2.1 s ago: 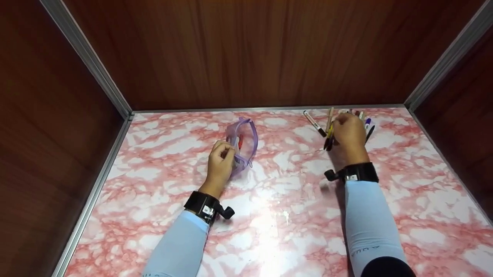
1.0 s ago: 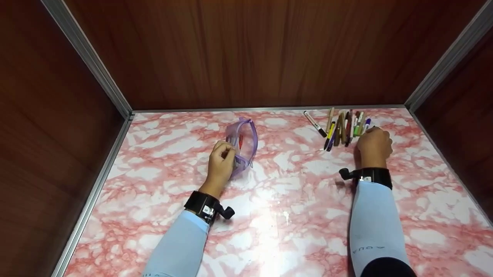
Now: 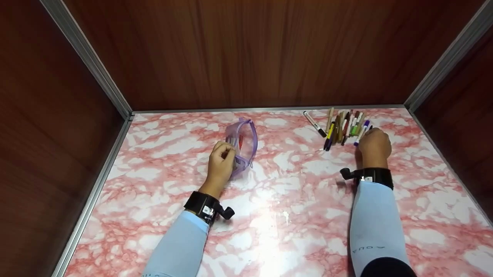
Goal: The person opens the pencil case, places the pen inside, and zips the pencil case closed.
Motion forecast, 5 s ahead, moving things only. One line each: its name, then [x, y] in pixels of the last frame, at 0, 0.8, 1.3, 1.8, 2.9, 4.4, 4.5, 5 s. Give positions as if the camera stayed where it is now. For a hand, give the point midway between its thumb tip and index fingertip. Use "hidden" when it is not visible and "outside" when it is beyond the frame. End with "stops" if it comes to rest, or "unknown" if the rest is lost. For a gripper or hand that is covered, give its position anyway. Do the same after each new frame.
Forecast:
thin black pen: [369, 131] hidden hidden [366, 121] [281, 125] [242, 146] stops
right hand: [368, 139] [369, 136] [371, 138] [367, 115] [285, 120] [265, 140] [270, 136] [308, 118]

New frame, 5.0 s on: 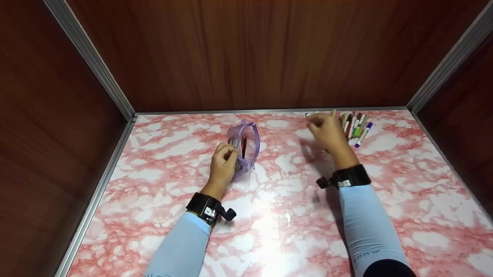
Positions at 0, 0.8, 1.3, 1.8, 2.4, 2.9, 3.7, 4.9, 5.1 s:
white marker with purple cap: [364, 135] [366, 131] [367, 129] [368, 130] [370, 133] [367, 126] [362, 113] [276, 131] [268, 136]
right hand: [310, 120] [360, 122] [366, 130] [364, 137] [365, 137] [368, 135] [363, 110] [277, 130] [270, 136]

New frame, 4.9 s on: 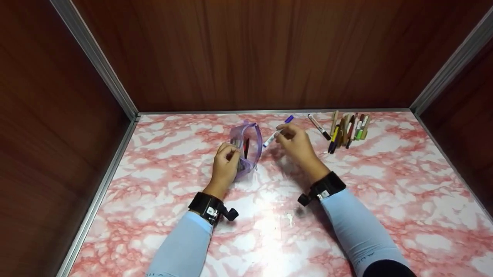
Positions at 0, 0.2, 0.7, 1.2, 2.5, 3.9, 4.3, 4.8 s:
white marker with purple cap: [278, 132] [270, 136] [253, 150] stops
right hand: [280, 130] [272, 136] [257, 149] [269, 145] [353, 120] [369, 132] [370, 136] [372, 140]

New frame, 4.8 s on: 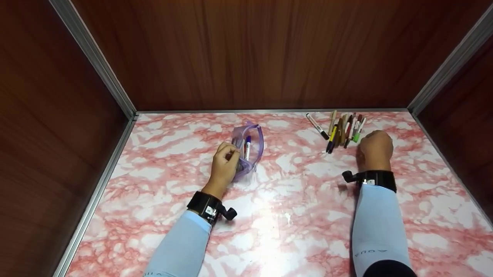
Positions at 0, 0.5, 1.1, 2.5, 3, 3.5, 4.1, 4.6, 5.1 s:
tan pen: [361, 127] [359, 124] [307, 124] [245, 148] stops
right hand: [369, 139] [363, 114] [312, 116] [264, 141] [312, 119] [352, 119] [361, 125] [362, 134] [368, 136]

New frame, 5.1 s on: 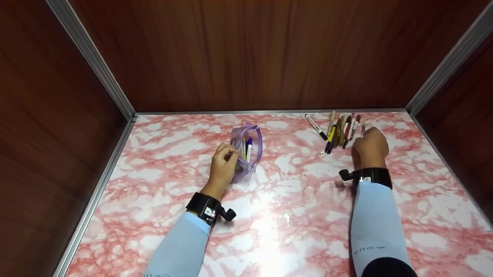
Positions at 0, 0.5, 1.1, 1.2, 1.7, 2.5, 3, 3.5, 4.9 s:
white pen with green cap: [363, 131] [366, 129] [334, 113] [326, 111] [278, 127] [245, 149] stops
right hand: [366, 136] [370, 125] [335, 112] [325, 112] [279, 128] [250, 154] [266, 142] [313, 121] [356, 126]

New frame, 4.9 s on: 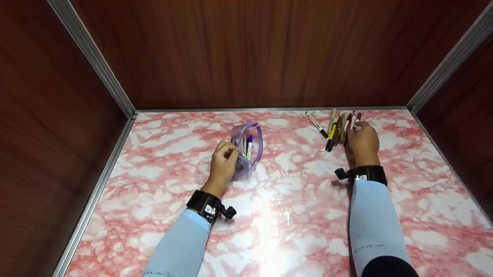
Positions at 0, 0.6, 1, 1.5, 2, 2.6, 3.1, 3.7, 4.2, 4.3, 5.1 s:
pale pink pen: [353, 125] [354, 127] [357, 128] [355, 111] [305, 112] [263, 140] [247, 147] stops
right hand: [357, 124] [355, 126] [361, 126] [354, 110] [306, 110] [267, 136] [255, 147] [288, 129] [341, 118] [347, 119] [355, 128]

